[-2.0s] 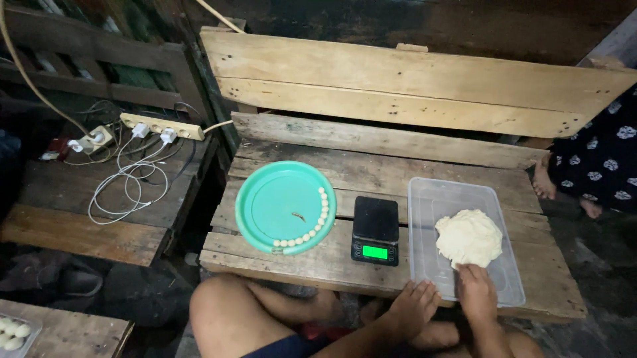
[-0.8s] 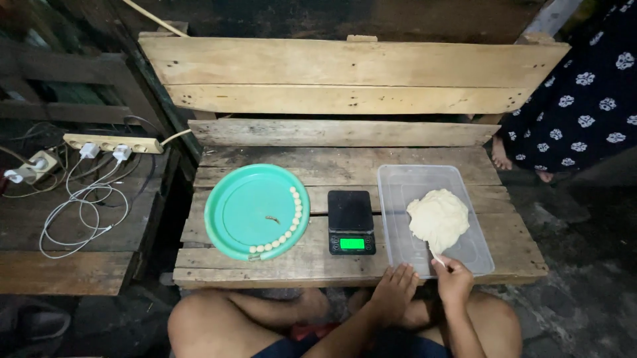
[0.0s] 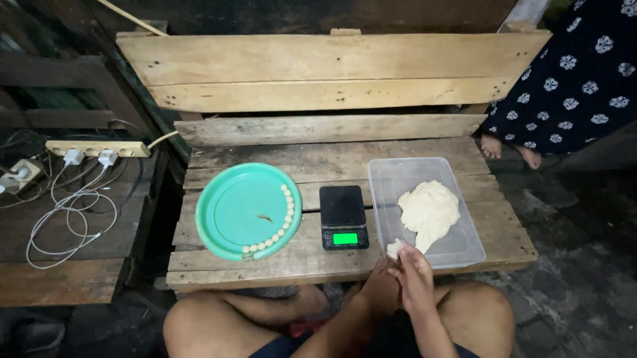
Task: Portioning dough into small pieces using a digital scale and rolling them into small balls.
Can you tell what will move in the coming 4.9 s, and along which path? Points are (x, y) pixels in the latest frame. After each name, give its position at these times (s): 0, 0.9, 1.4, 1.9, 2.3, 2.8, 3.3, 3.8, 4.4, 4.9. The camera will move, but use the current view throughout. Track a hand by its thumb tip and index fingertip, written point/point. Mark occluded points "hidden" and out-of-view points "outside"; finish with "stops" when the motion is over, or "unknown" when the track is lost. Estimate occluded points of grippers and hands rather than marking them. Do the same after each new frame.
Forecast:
small dough piece: (396, 249) (374, 254) (342, 208) (346, 205) (341, 205) (336, 205) (336, 205) (336, 205) (336, 205) (336, 226)
left hand: (407, 291)/(412, 267) (371, 257)/(371, 257) (336, 214)/(336, 216) (345, 212)/(344, 202) (339, 210)/(340, 202) (347, 239)/(348, 239) (412, 319)/(412, 316) (404, 324)/(400, 323) (333, 311)/(333, 311) (325, 279)/(329, 276)
right hand: (403, 252)/(402, 241) (382, 265)/(394, 243) (403, 260)/(413, 247) (395, 262)/(403, 248) (394, 261)/(401, 248) (395, 261)/(404, 252) (400, 262)/(406, 258) (402, 259)/(404, 254) (350, 210)/(347, 198) (342, 227)/(342, 228)

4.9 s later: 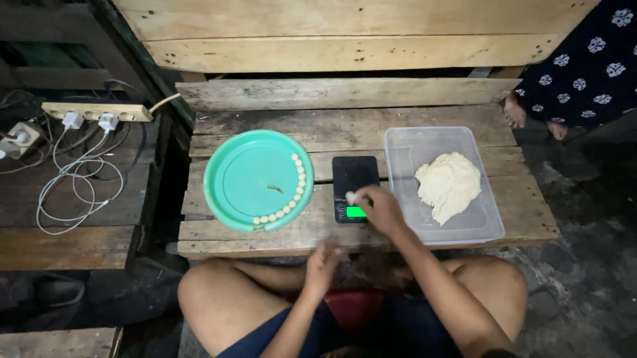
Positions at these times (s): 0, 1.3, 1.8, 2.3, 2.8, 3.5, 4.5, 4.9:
small dough piece: (351, 198) (349, 256) (337, 246) (356, 257) (375, 229) (357, 183) stops
left hand: (338, 252)/(342, 249) (352, 256)/(355, 262) (343, 247)/(341, 249) (364, 257)/(352, 259) (349, 257)/(344, 244) (345, 264)/(342, 257) (332, 259)/(338, 257) (338, 260)/(342, 262)
right hand: (358, 199)/(357, 200) (394, 260)/(395, 260) (443, 199)/(460, 194) (369, 248)/(357, 252) (381, 225)/(377, 222) (364, 172)/(363, 157) (388, 243)/(381, 259) (370, 253)/(369, 260)

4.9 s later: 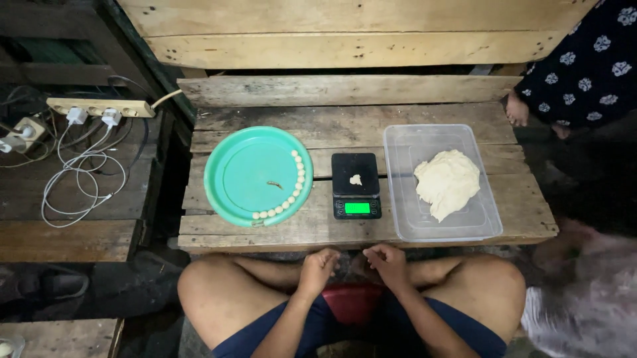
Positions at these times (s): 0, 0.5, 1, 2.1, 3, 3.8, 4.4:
left hand: (336, 256)/(340, 257) (338, 253)/(332, 268) (341, 258)/(345, 261) (323, 236)/(326, 235) (318, 235)/(319, 235) stops
right hand: (368, 248)/(367, 255) (374, 244)/(372, 258) (370, 246)/(371, 262) (433, 219)/(448, 220) (444, 199)/(446, 200) (355, 183)/(367, 181) (407, 200)/(413, 201)

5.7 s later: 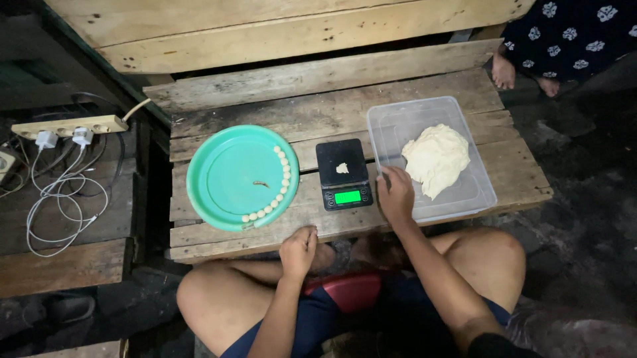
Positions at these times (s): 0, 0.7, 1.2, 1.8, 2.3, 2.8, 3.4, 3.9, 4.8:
left hand: (315, 233)/(314, 235) (316, 232)/(314, 234) (317, 218)/(331, 222) (343, 247)/(354, 237) (341, 247)/(351, 225) (347, 261)/(370, 232) (353, 260)/(363, 232) (340, 255)/(351, 222) (357, 255)/(371, 232)
right hand: (381, 175)/(381, 169) (341, 173)/(347, 163) (326, 254)/(322, 232) (359, 278)/(359, 222) (363, 318)/(351, 248) (369, 277)/(375, 233) (369, 281)/(374, 220) (362, 322)/(351, 250) (367, 266)/(374, 233)

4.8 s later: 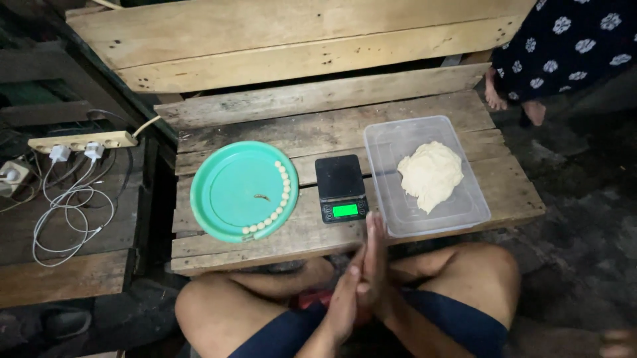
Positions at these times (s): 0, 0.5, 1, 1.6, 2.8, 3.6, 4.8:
left hand: (351, 264)/(366, 243) (330, 258)/(344, 228) (341, 275)/(360, 245) (344, 268)/(348, 247) (356, 264)/(355, 243) (353, 268)/(359, 248) (245, 223)/(243, 228)
right hand: (360, 274)/(366, 242) (356, 337)/(346, 272) (358, 280)/(365, 238) (359, 302)/(366, 242) (349, 317)/(353, 256) (353, 279)/(357, 249) (367, 253)/(377, 226)

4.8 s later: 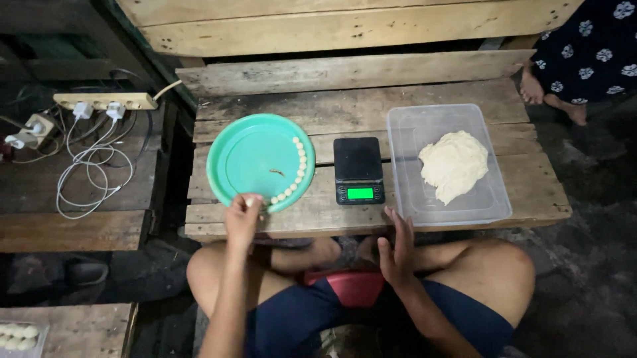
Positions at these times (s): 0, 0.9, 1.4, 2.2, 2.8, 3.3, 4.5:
left hand: (259, 196)/(257, 200) (254, 201)/(253, 198) (258, 204)/(256, 196) (411, 259)/(418, 230) (420, 262)/(425, 224) (416, 263)/(427, 222) (404, 230)/(397, 207)
right hand: (381, 238)/(393, 212) (376, 236)/(384, 212) (380, 226)/(388, 207) (452, 194)/(450, 189) (445, 195)/(444, 192) (448, 191)/(446, 185) (384, 222)/(387, 212)

